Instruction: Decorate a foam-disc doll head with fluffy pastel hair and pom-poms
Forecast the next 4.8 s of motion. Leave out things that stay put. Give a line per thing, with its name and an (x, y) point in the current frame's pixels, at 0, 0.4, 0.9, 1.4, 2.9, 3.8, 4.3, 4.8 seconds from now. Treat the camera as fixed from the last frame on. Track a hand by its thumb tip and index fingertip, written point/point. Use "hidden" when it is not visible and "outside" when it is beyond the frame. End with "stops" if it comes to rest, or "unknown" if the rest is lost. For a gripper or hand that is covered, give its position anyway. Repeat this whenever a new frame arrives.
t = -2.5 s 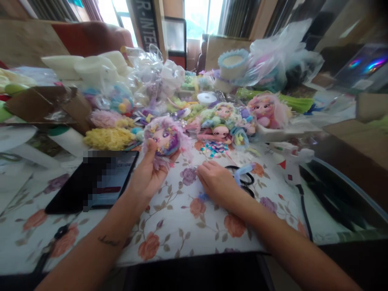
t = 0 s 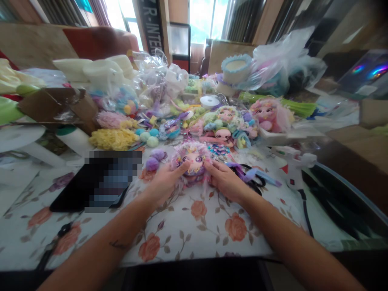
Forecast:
black-handled scissors: (244, 176) (244, 176) (244, 176) (244, 176) (244, 176) (244, 184) (236, 217) (228, 221)
blue and purple fuzzy strands: (250, 174) (250, 174) (250, 174) (250, 174) (267, 140) (247, 161) stops
left hand: (193, 159)/(197, 157) (195, 162)/(193, 174) (185, 171)/(179, 160) (152, 201)/(163, 199) (181, 189)/(178, 199) (187, 195)/(188, 199) (186, 193)/(189, 189) (186, 191)/(189, 193)
right hand: (202, 160)/(198, 168) (198, 169)/(200, 180) (196, 179)/(202, 189) (199, 220)/(209, 227) (272, 132)/(273, 134) (249, 188)/(257, 190) (242, 218)/(246, 228) (223, 217)/(238, 241)

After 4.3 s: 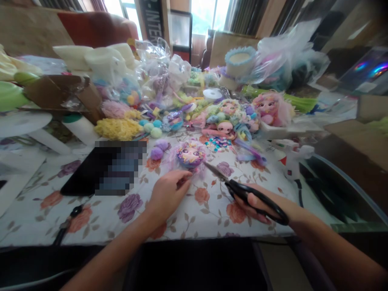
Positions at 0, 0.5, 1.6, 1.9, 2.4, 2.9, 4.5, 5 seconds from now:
black-handled scissors: (241, 192) (233, 197) (230, 198) (229, 198) (230, 197) (232, 199) (236, 166) (239, 169)
left hand: (190, 180)/(193, 177) (190, 179)/(193, 180) (190, 180)/(193, 181) (189, 180)/(193, 181) (189, 181)/(193, 181) (187, 180)/(191, 181) (96, 71)/(106, 85) (186, 163)/(188, 171)
right hand: (244, 198)/(246, 210) (226, 199)/(239, 222) (226, 193)/(236, 221) (220, 198)/(237, 220) (223, 195)/(240, 219) (225, 194)/(239, 220) (236, 161)/(231, 184) (234, 164)/(230, 186)

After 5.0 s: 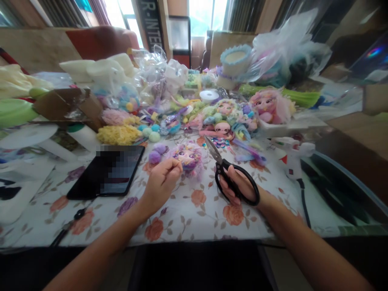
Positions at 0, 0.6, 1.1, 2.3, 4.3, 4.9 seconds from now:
black-handled scissors: (227, 171) (243, 191) (246, 195) (230, 200) hidden (228, 167)
left hand: (179, 166)/(182, 174) (185, 177)/(184, 185) (203, 185)/(205, 182) (193, 174)/(182, 170) (145, 175)/(135, 168) (59, 101)/(48, 100)
right hand: (227, 165)/(225, 188) (235, 199)/(250, 204) (241, 194)/(256, 213) (227, 198)/(237, 222) unknown

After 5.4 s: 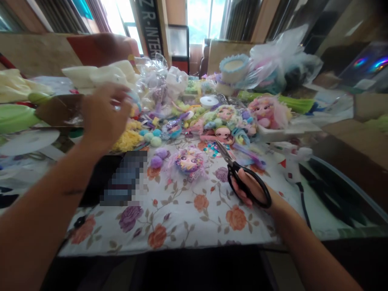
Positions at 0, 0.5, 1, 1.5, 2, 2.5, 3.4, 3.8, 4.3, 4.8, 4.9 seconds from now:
doll head with fluffy lilac hair: (189, 162) (189, 162) (191, 163) (192, 161) (192, 158) (189, 155) (196, 164) stops
left hand: (117, 97)/(115, 84) (188, 151)/(184, 145) (178, 151)/(178, 152) (189, 161)/(181, 151) (190, 163)/(180, 146) (188, 161)/(187, 151) (189, 157)/(185, 155) (188, 156)/(184, 155) (192, 156)/(185, 162) (194, 153)/(188, 148) (200, 155)/(192, 149)
right hand: (239, 169)/(237, 191) (242, 182)/(249, 184) (210, 182)/(206, 186) (203, 169)/(208, 173) (203, 177)/(203, 175) (210, 162)/(213, 159) (197, 173)/(198, 170) (196, 174)/(198, 172) (196, 176)/(200, 174) (197, 173)/(201, 172) (197, 172)/(201, 170)

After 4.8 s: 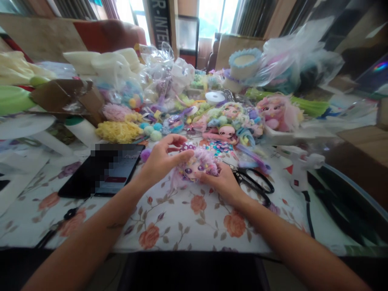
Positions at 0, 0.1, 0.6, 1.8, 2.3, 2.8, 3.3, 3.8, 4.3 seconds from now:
doll head with fluffy lilac hair: (196, 165) (197, 165) (200, 163) (204, 158) (208, 157) (205, 158) (206, 156) stops
left hand: (194, 151)/(188, 145) (200, 154)/(192, 147) (208, 152)/(199, 153) (198, 144)/(191, 140) (189, 153)/(194, 143) (193, 152)/(193, 146) (199, 157)/(196, 142) (199, 155)/(195, 140) (204, 162)/(194, 140)
right hand: (195, 172)/(200, 171) (196, 172)/(201, 170) (200, 170)/(202, 164) (204, 163)/(204, 159) (209, 158)/(207, 155) (205, 161)/(206, 158) (208, 159)/(207, 155) (214, 155)/(208, 157) (208, 161)/(206, 153)

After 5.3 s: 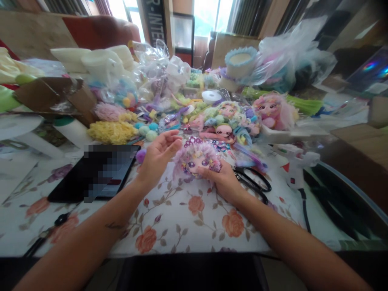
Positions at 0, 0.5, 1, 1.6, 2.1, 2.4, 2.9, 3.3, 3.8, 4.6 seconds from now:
doll head with fluffy lilac hair: (199, 160) (196, 163) (193, 168) (193, 172) (185, 174) (186, 175) (201, 163) (210, 154) (205, 158) (185, 150)
left hand: (182, 142)/(181, 135) (187, 150)/(187, 152) (185, 150)/(186, 156) (186, 158)/(187, 156) (185, 155)/(184, 159) (186, 147)/(185, 152) (179, 140)/(192, 157) (182, 151)/(184, 147) (189, 166)/(209, 157) (191, 157)/(185, 150)
right hand: (197, 168)/(194, 161) (194, 174)/(194, 166) (194, 182)/(198, 161) (196, 181)/(199, 160) (191, 191)/(196, 157) (189, 190)/(192, 169) (204, 162)/(199, 160) (211, 153)/(210, 153) (212, 152)/(204, 155) (223, 149)/(209, 156)

